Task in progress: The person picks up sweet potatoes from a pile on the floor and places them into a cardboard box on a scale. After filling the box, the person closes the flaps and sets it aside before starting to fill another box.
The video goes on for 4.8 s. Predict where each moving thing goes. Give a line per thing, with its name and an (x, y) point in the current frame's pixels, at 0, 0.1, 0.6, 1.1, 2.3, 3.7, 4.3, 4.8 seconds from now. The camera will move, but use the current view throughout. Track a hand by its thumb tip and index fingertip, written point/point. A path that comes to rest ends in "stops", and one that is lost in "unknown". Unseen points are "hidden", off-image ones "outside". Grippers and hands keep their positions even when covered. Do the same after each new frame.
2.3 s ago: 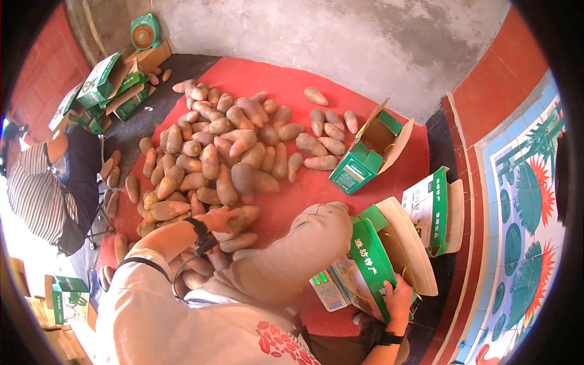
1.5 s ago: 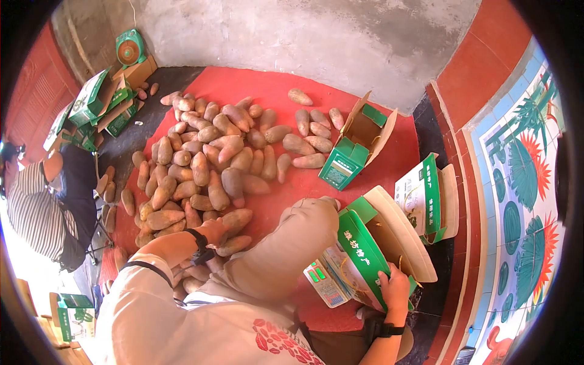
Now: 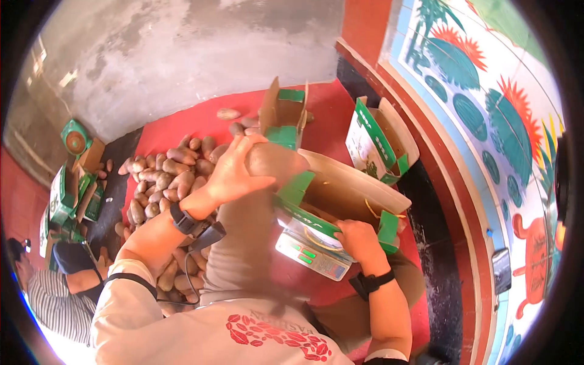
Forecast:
green cardboard box with yellow handles: (339, 208) (341, 209) (346, 207) (341, 207) (340, 209) (334, 207) (331, 209) (326, 206)
plump brown sweet potato: (276, 164) (299, 172) (327, 206) hidden hidden hidden hidden hidden
left hand: (269, 181)/(265, 143) (290, 190)/(291, 153) (324, 215)/(330, 199) (300, 220)/(299, 209) (293, 207)/(295, 206) (296, 207)/(298, 204) (216, 204)/(213, 200) (188, 270)/(187, 268)
right hand: (337, 236)/(339, 230) (336, 237)/(336, 231) (338, 234)/(337, 231) (337, 230)/(340, 223) (400, 205)/(402, 205) (391, 200)/(397, 187) (334, 228)/(338, 220) (339, 225)/(342, 220)

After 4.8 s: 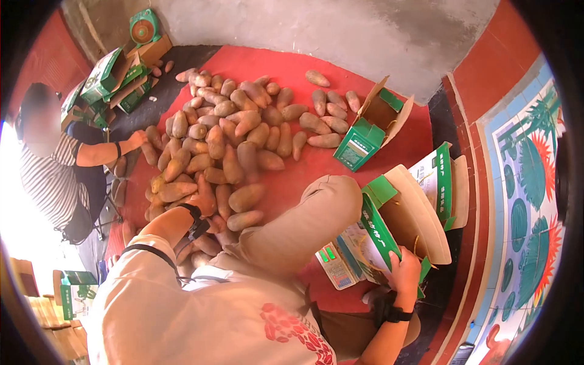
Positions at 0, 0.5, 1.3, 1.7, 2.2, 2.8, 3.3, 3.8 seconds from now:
green cardboard box with yellow handles: (391, 230) (389, 229) (392, 224) (394, 224) (392, 224) (393, 233) (397, 237) (402, 240)
large tan sweet potato: (246, 196) (246, 196) (246, 196) (246, 196) (246, 196) (252, 202) (341, 142) (387, 226)
left hand: (208, 211)/(207, 208) (228, 228)/(238, 218) (258, 222)/(263, 218) (260, 221)/(261, 219) (248, 227)/(252, 224) (244, 205)/(250, 190) (338, 161)/(357, 134) (387, 232)/(400, 222)
right hand: (392, 254)/(396, 250) (396, 250)/(398, 249) (397, 246)/(401, 242) (397, 246)/(401, 241) (396, 247)/(400, 244) (393, 251)/(397, 247) (382, 263)/(388, 252) (383, 262)/(389, 253)

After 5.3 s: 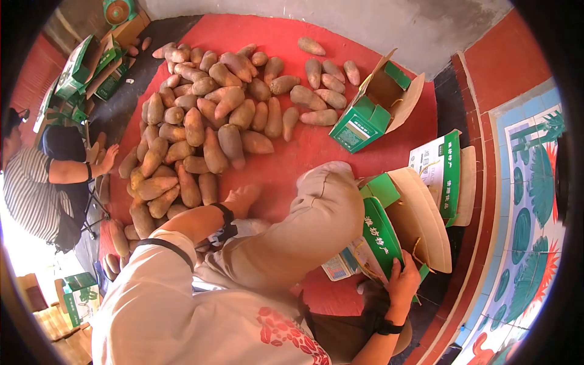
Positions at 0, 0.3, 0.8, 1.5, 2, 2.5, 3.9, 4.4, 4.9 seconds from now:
green cardboard box with yellow handles: (398, 230) (396, 227) (398, 227) (400, 237) (404, 242) (409, 252) (414, 254) (413, 244) (411, 241)
reddish-brown sweet potato: (246, 194) (250, 193) (253, 187) (237, 205) (220, 198) (277, 129) (383, 222) stops
left hand: (246, 211)/(258, 193) (247, 208)/(257, 188) (246, 202)/(259, 187) (233, 219)/(242, 206) (235, 210)/(233, 203) (276, 157)/(283, 120) (405, 243)/(418, 229) (349, 183)/(354, 174) (231, 187)/(229, 182)
right hand: (398, 261)/(401, 251) (398, 258)/(402, 248) (398, 256)/(402, 245) (397, 259)/(402, 251) (394, 263)/(400, 257) (387, 277)/(385, 271) (388, 277)/(386, 270) (390, 273)/(388, 266) (386, 271)/(389, 263)

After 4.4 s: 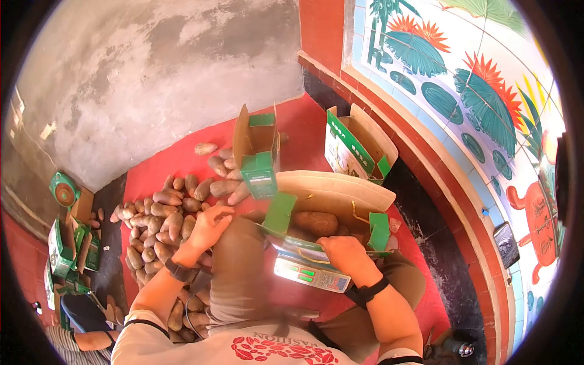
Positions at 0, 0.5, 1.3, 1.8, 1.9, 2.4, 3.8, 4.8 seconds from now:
green cardboard box with yellow handles: (327, 215) (324, 215) (314, 213) (313, 213) (313, 214) (314, 217) stops
left hand: (230, 217)/(232, 211) (210, 278)/(208, 277) (219, 326)/(217, 313) (210, 326)/(210, 314) (208, 322)/(207, 312) (206, 301)/(199, 294) (220, 307)/(218, 298) (220, 310)/(218, 298)
right hand: (329, 248)/(325, 245) (325, 250)/(323, 243) (324, 239)/(322, 231) stops

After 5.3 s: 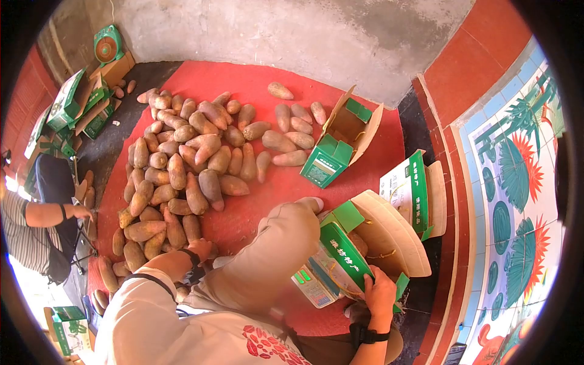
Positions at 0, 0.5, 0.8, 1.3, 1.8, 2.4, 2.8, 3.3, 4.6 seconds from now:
green cardboard box with yellow handles: (368, 248) (368, 248) (365, 250) (365, 249) (368, 257) (373, 264) (372, 265) (379, 266) (366, 267)
long orange-brown sweet potato: (210, 250) (210, 250) (210, 250) (209, 251) (217, 211) (282, 169) (342, 213) (353, 257) hidden
left hand: (198, 262)/(206, 246) (199, 262)/(206, 246) (201, 259)/(205, 247) (200, 259)/(203, 249) (211, 225)/(213, 209) (263, 197)/(274, 164) (323, 237)/(348, 210) (347, 267)/(366, 254) (156, 248)/(160, 239)

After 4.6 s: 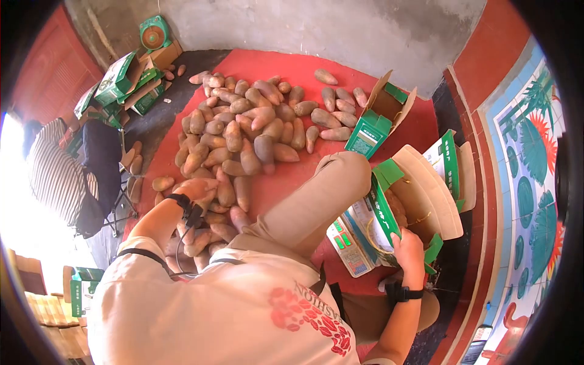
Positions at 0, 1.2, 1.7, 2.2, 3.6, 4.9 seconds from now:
green cardboard box with yellow handles: (406, 212) (399, 190) (397, 189) (397, 189) (410, 215) (415, 217)
thick brown sweet potato: hidden (248, 230) (277, 231) (277, 228) (318, 103) (403, 245)
left hand: (211, 193)/(215, 187) (243, 219)/(246, 214) (262, 219)/(273, 209) (260, 229)/(269, 212) (313, 112)/(316, 84) (407, 194)/(414, 186)
right hand: (393, 236)/(398, 234) (397, 233)/(399, 230) (400, 238)/(400, 235) (399, 237)/(399, 233) (420, 244)/(420, 238) (430, 253)/(435, 255)

